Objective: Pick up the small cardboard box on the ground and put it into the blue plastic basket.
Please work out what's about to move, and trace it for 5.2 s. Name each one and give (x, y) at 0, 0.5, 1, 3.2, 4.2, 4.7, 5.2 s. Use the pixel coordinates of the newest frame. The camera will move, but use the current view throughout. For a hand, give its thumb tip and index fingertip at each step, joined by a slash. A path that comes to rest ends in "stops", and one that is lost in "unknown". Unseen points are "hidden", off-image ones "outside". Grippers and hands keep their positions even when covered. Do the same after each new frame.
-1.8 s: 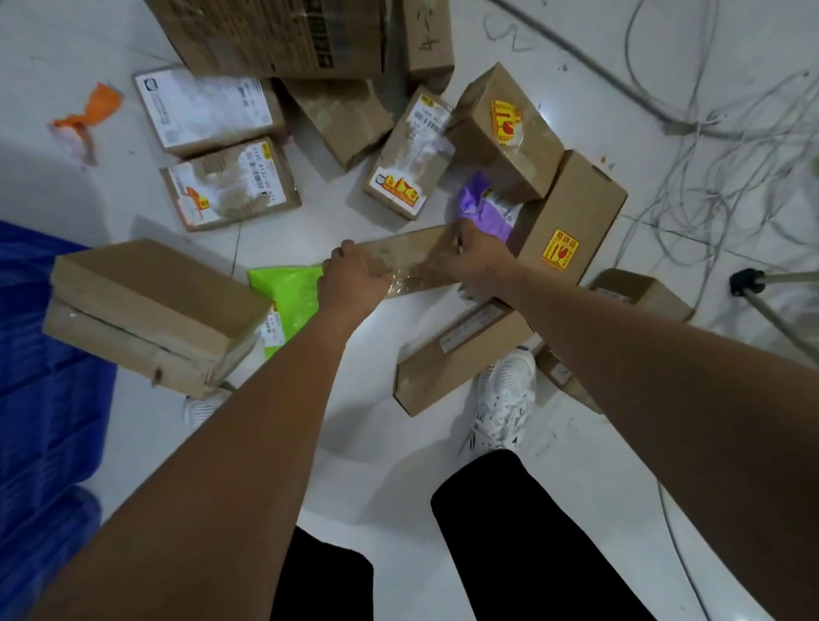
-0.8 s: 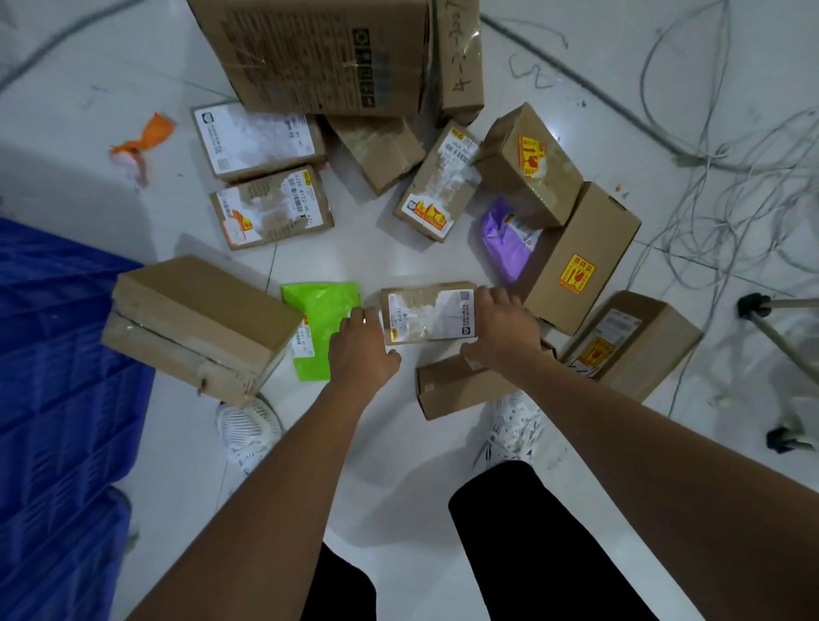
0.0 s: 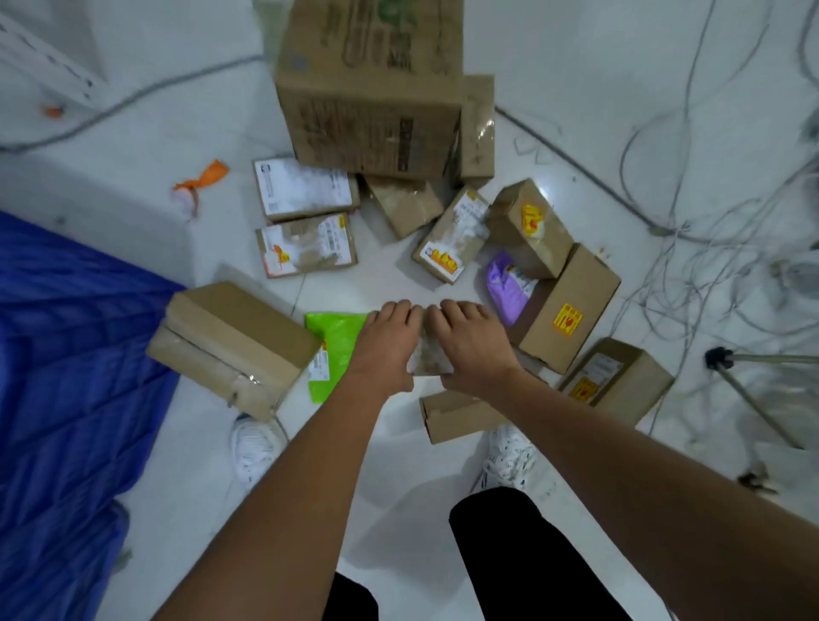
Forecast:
small cardboard box with white label: (429, 343) (319, 244) hidden outside (5, 476) stops
left hand: (406, 375)/(417, 312) (141, 411)/(13, 233) unknown
right hand: (455, 383)/(443, 319) (335, 358)/(341, 129) unknown

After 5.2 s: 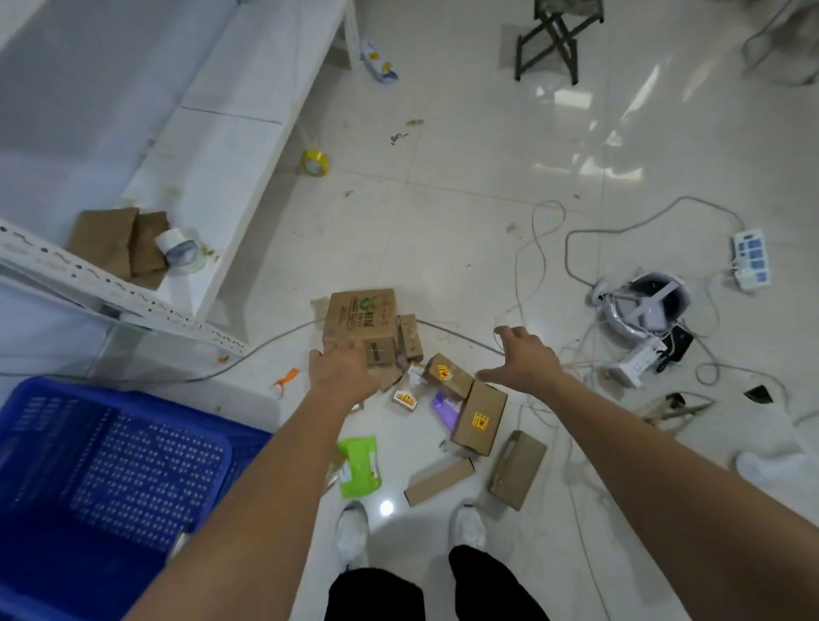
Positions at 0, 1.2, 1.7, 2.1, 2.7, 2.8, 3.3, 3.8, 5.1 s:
small cardboard box with yellow-red sticker: (409, 388) (409, 388) (403, 392) (397, 363) (384, 303) (357, 312) (80, 459) outside (199, 524)
left hand: (372, 375)/(357, 347) (357, 428)/(357, 407) (352, 415)/(348, 396) (341, 367)/(335, 351) (283, 339)/(259, 317) (253, 358)/(221, 335) outside outside (188, 559)/(177, 562)
right hand: (476, 375)/(498, 331) (392, 410)/(402, 362) (394, 417)/(400, 370) (392, 390)/(395, 335) (388, 350)/(367, 272) (373, 355)/(344, 275) (124, 501)/(29, 432) outside (223, 530)/(175, 530)

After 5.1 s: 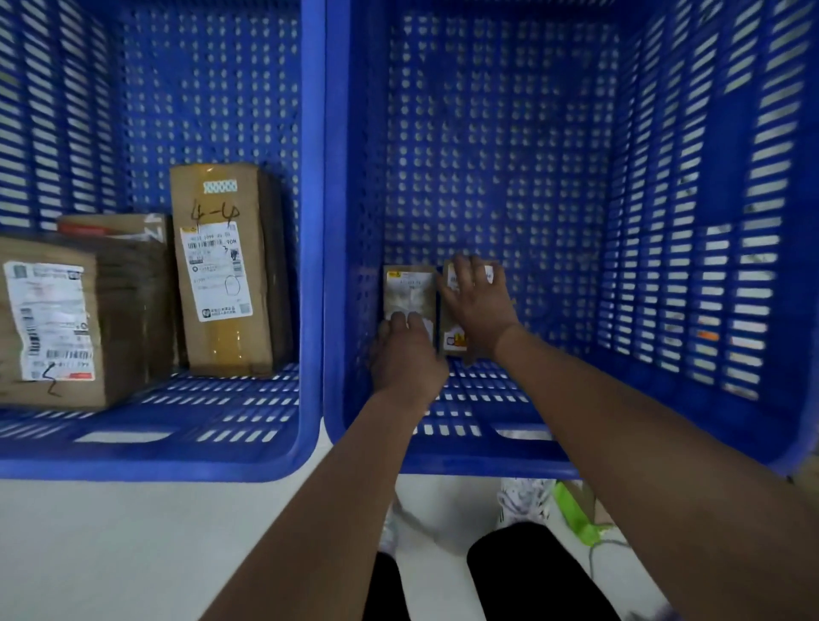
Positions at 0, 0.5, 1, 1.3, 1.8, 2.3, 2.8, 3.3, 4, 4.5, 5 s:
small cardboard box with large white label: (749, 445) (749, 445) (749, 445) (749, 445) (749, 445) (749, 445) (749, 445) (749, 445) (709, 419) (781, 463) outside
left hand: (434, 348)/(415, 319) (433, 354)/(417, 324) (628, 146)/(574, 33) unknown
right hand: (464, 356)/(442, 267) (476, 341)/(460, 264) (806, 268)/outside unknown

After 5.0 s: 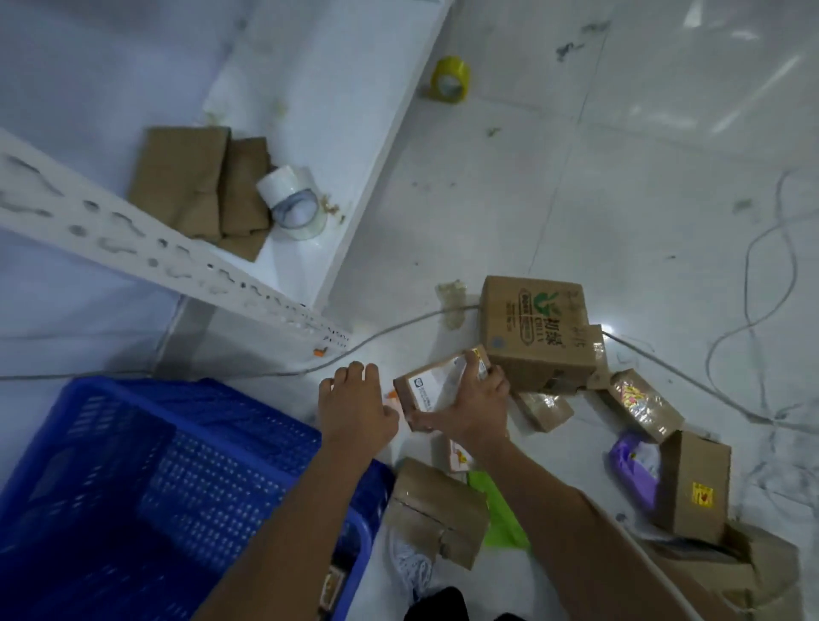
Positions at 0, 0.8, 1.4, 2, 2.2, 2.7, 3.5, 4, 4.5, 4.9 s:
small cardboard box with large white label: (442, 383) (148, 619) outside outside outside (275, 555) (322, 545) stops
left hand: (383, 400)/(367, 368) outside outside outside outside outside outside outside outside unknown
right hand: (402, 409)/(472, 350) outside/(71, 488) outside outside outside (309, 590)/(241, 541) (346, 555)/(296, 541) outside/(198, 556) outside/(19, 579) outside

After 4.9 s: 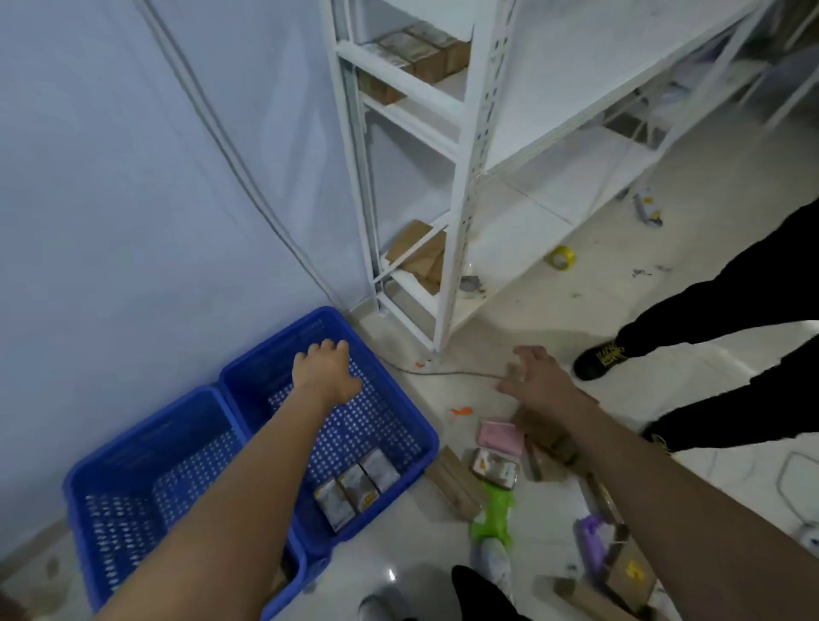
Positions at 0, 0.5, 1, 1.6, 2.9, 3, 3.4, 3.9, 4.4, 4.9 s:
small cardboard box with torn label and orange sticker: (495, 467) (495, 467) (495, 467) (494, 462) (497, 351) (466, 364) (372, 412) (378, 424) (395, 444) (398, 446)
left hand: (358, 376)/(342, 348) (503, 375)/(486, 352) (506, 434)/(499, 418) (484, 454)/(476, 447) (374, 391)/(357, 379) (343, 411)/(325, 398) (255, 461)/(238, 445) (299, 458)/(291, 448) (340, 482)/(332, 472) (341, 496)/(335, 484)
right hand: (492, 383)/(515, 350) (623, 395)/(632, 388) (565, 463)/(575, 436) (472, 457)/(513, 456) (495, 389)/(485, 319) (473, 399)/(452, 328) (377, 447)/(349, 377) (385, 454)/(354, 409) (404, 453)/(376, 439) (407, 472)/(385, 449)

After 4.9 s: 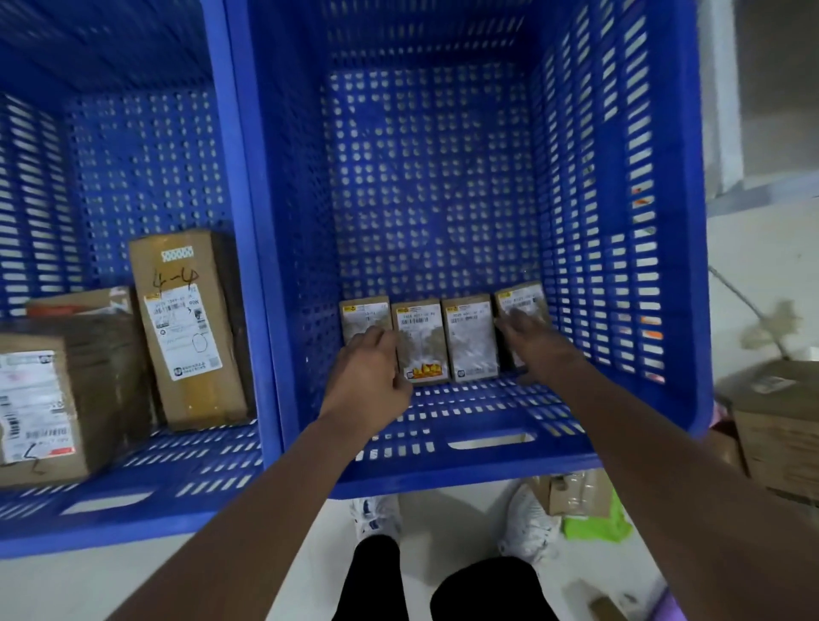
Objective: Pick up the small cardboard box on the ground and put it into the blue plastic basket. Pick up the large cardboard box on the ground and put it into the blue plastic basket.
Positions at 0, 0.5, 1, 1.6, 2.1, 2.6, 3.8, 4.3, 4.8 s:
small cardboard box with torn label and orange sticker: (525, 320) (541, 333) (567, 354) (567, 354) hidden hidden hidden hidden hidden
large cardboard box with green logo: (781, 429) (781, 429) (781, 429) (781, 429) (781, 429) (781, 429) (793, 423) (759, 418) (777, 461)
right hand: (521, 377)/(503, 312) (570, 368)/(563, 321) unknown

